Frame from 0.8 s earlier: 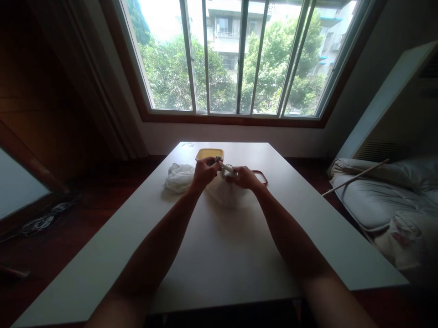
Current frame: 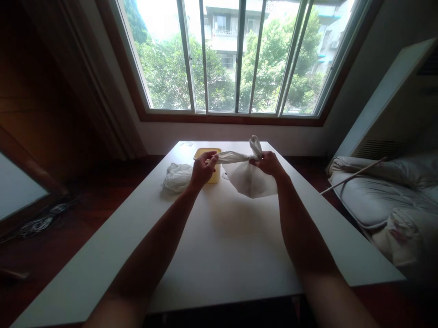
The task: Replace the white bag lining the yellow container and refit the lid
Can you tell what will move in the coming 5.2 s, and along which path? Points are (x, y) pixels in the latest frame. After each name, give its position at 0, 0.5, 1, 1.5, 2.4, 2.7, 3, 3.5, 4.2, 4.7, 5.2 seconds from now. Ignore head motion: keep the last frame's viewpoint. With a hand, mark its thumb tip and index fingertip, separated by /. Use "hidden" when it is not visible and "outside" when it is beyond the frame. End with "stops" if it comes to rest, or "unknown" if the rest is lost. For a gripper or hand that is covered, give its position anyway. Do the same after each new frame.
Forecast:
filled white plastic bag: (251, 177) (274, 170) (290, 173) (289, 175) (296, 177) stops
yellow plastic container: (210, 167) (210, 167) (210, 167) (210, 166) (214, 166) (221, 166) (229, 166) (234, 170) stops
purple cloth: hidden hidden hidden hidden hidden (202, 169) (202, 169) (202, 169) (202, 169) (214, 170) (217, 161)
left hand: (218, 156)/(217, 153) (213, 164)/(212, 156) (209, 165)/(210, 157) (210, 165)/(213, 160) (215, 166)/(217, 165) (221, 169)/(223, 169) (228, 173)/(231, 175) (208, 166)/(210, 165) (214, 177)/(214, 179) (210, 171)/(213, 169) (210, 157)/(212, 157)
right hand: (250, 162)/(256, 163) (277, 157)/(281, 155) (302, 158)/(303, 155) (282, 162)/(298, 149) (262, 150)/(264, 150) (240, 157)/(243, 156) (239, 162)/(244, 160) (248, 160)/(247, 161) (245, 158)/(247, 158) (245, 157)/(243, 160) (245, 157)/(243, 162)

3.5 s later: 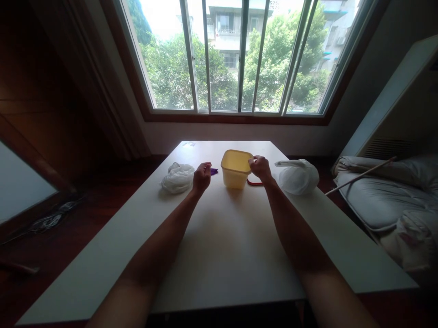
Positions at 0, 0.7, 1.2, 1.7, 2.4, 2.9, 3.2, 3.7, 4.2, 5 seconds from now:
purple cloth: (214, 171) (214, 171) (214, 170) (215, 161) (221, 161) (225, 162) (229, 165) (243, 160) (241, 167) (241, 168)
left hand: (210, 165)/(212, 164) (216, 177)/(215, 179) (212, 170)/(215, 169) (212, 156)/(213, 156) (220, 154)/(220, 154) (225, 156)/(225, 155) (226, 157)/(227, 156) (222, 159)/(217, 154) (224, 164)/(222, 164) (228, 165)/(221, 160)
right hand: (250, 160)/(250, 160) (247, 157)/(249, 157) (247, 157)/(245, 159) (247, 156)/(245, 162) (247, 154)/(244, 163) (232, 159)/(229, 151) (233, 160)/(230, 159) (247, 150)/(247, 157) (245, 158)/(244, 160) (243, 159)/(242, 159)

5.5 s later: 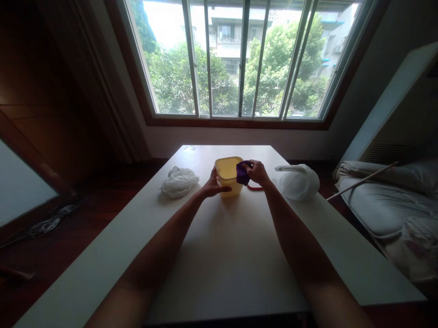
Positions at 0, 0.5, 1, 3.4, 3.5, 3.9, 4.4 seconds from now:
yellow plastic container: (229, 177) (229, 172) (230, 175) (237, 183) (237, 184) (236, 182) (234, 180)
purple cloth: (243, 173) (249, 165) (242, 172) hidden (235, 193) (234, 192) (232, 189)
left hand: (232, 188)/(221, 163) (230, 188)/(216, 163) (227, 189)/(216, 166) (230, 195)/(229, 173) (231, 195)/(231, 175) (230, 194)/(228, 173) (229, 193)/(223, 169)
right hand: (244, 165)/(242, 164) (252, 155)/(251, 158) (239, 165)/(239, 166) unknown

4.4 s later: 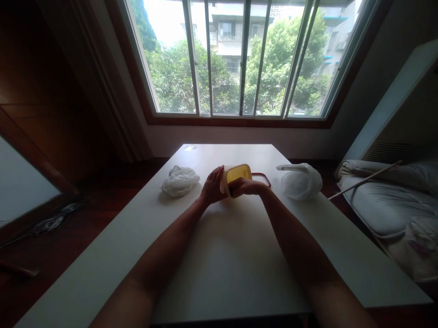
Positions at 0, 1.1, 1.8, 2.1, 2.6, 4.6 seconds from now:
purple cloth: (233, 189) (232, 188) (231, 187) (231, 184) (233, 172) (234, 189)
right hand: (235, 196)/(226, 193) (237, 195)/(226, 194) (231, 194)/(223, 192) (228, 185)/(224, 184) (233, 175)/(230, 170) (233, 193)/(236, 192)

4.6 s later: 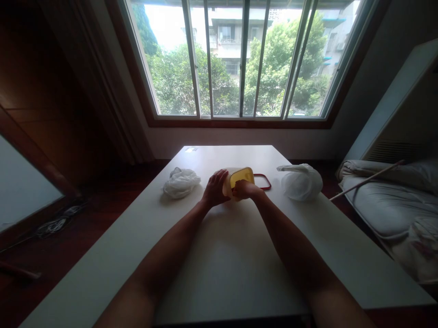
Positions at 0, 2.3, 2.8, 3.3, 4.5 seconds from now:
purple cloth: (235, 190) (238, 178) (237, 178) (236, 178) hidden
right hand: (233, 194)/(236, 193) (232, 188)/(231, 181) unknown

